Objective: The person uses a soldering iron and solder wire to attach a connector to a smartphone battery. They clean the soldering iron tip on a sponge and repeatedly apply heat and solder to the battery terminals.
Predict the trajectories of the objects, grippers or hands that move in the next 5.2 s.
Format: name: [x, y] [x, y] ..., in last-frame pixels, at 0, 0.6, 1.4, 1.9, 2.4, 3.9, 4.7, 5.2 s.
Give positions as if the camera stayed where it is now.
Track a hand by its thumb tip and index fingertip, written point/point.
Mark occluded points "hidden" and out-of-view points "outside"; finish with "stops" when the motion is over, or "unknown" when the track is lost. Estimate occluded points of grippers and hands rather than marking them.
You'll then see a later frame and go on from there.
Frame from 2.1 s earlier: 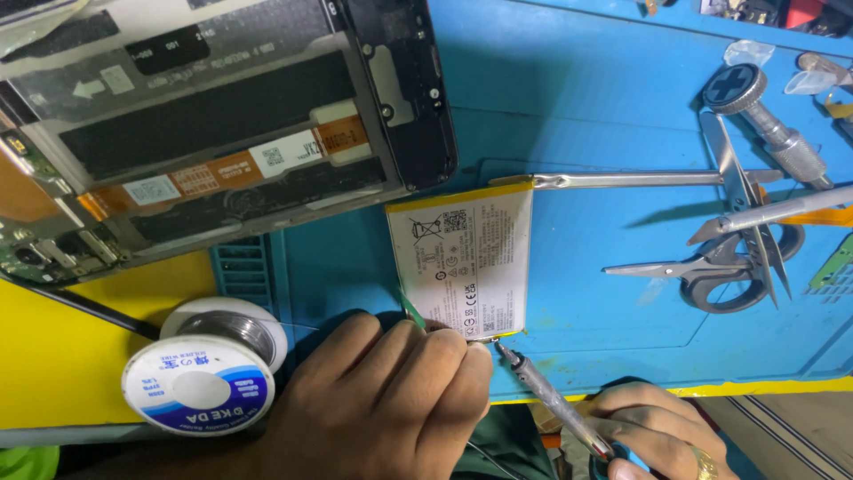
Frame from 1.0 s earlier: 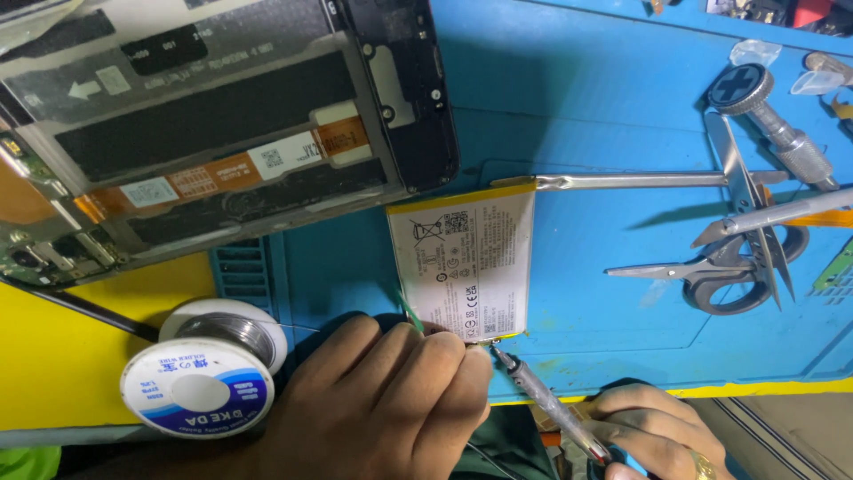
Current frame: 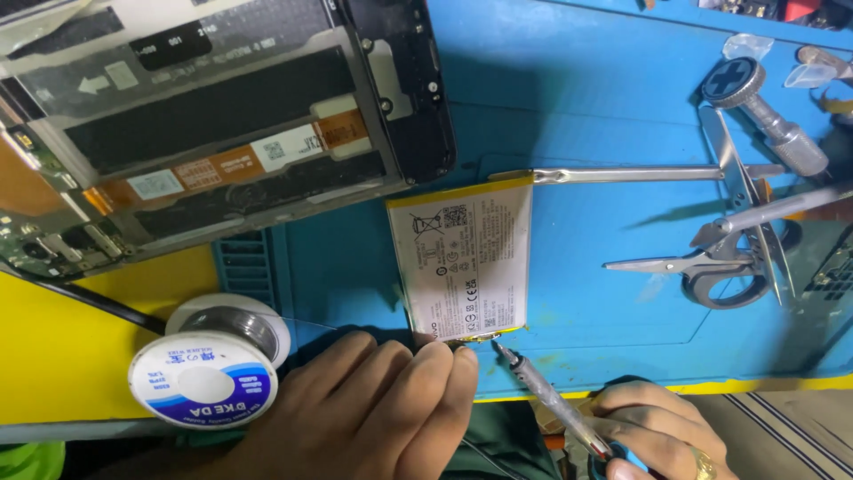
soldering iron with blue handle: [569, 417] [565, 416] [567, 415] [567, 415] [569, 417] [565, 413] [560, 406] [555, 403]
left hand: [462, 367]/[459, 362] [450, 373]/[459, 356] [452, 363]/[441, 374] [451, 363]/[444, 368] [450, 369]/[449, 366] [452, 376]/[455, 360] [458, 389]/[465, 353] [445, 356]/[464, 352]
right hand: [610, 458]/[601, 441] [606, 453]/[592, 429] [601, 449]/[590, 425] [602, 447]/[589, 428] [606, 451]/[594, 426] [605, 457]/[596, 424] [603, 426]/[592, 421] [604, 427]/[585, 426]

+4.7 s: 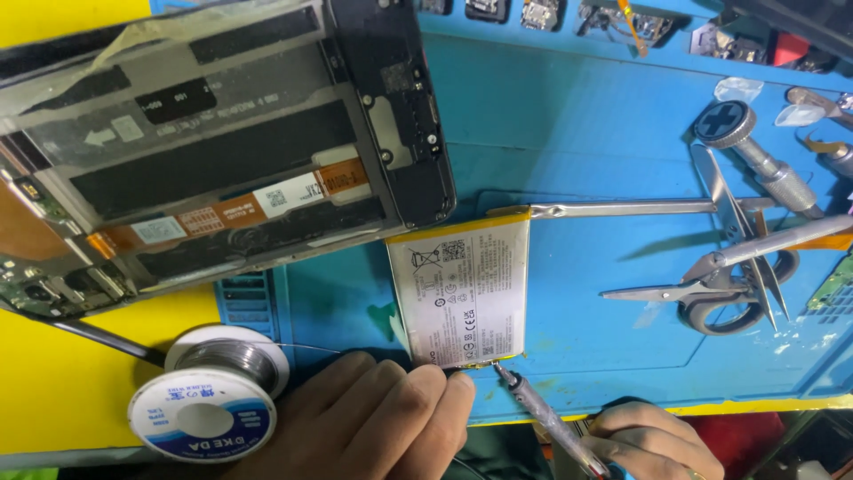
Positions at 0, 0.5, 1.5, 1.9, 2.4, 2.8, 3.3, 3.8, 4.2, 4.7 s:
soldering iron with blue handle: [558, 431] [554, 427] [566, 436] [568, 439] [564, 437] [562, 434] [562, 432] [560, 432] [561, 433] [593, 427]
left hand: [458, 424]/[465, 386] [445, 390]/[464, 387] [444, 436]/[440, 408] [456, 405]/[451, 414] [454, 388]/[454, 403] [443, 382]/[449, 406] [448, 388]/[455, 395] [463, 402]/[458, 402] [446, 406]/[449, 400] outside
right hand: [601, 452]/[590, 446] [602, 454]/[584, 451] outside/[599, 454] [601, 478]/[598, 463] [599, 476]/[591, 452] [600, 469]/[587, 445] [600, 466]/[587, 445] [599, 465]/[587, 449] [608, 466]/[592, 447] outside/[616, 452]

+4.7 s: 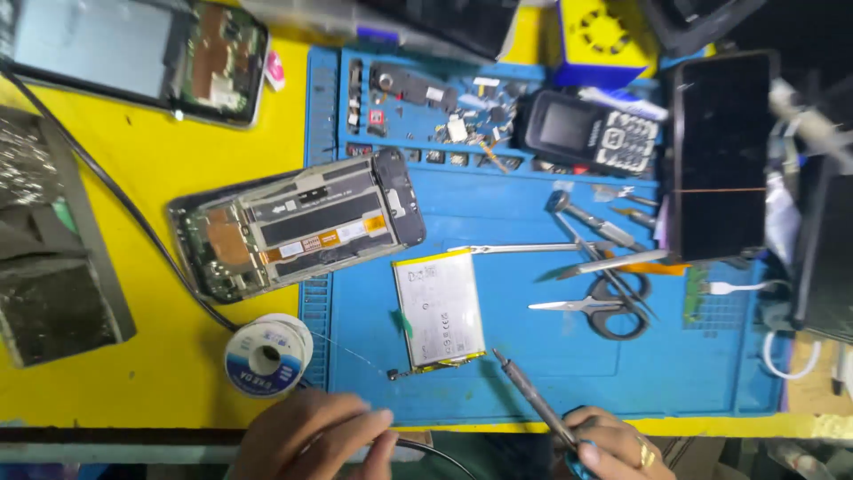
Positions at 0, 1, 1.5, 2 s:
soldering iron with blue handle: [548, 417] [615, 368] [636, 417] outside
solder wire spool with white and blue label: [269, 355] outside hidden hidden
left hand: [387, 419]/[382, 405] outside unknown
right hand: [586, 460]/[567, 435] [615, 411]/[598, 392] unknown

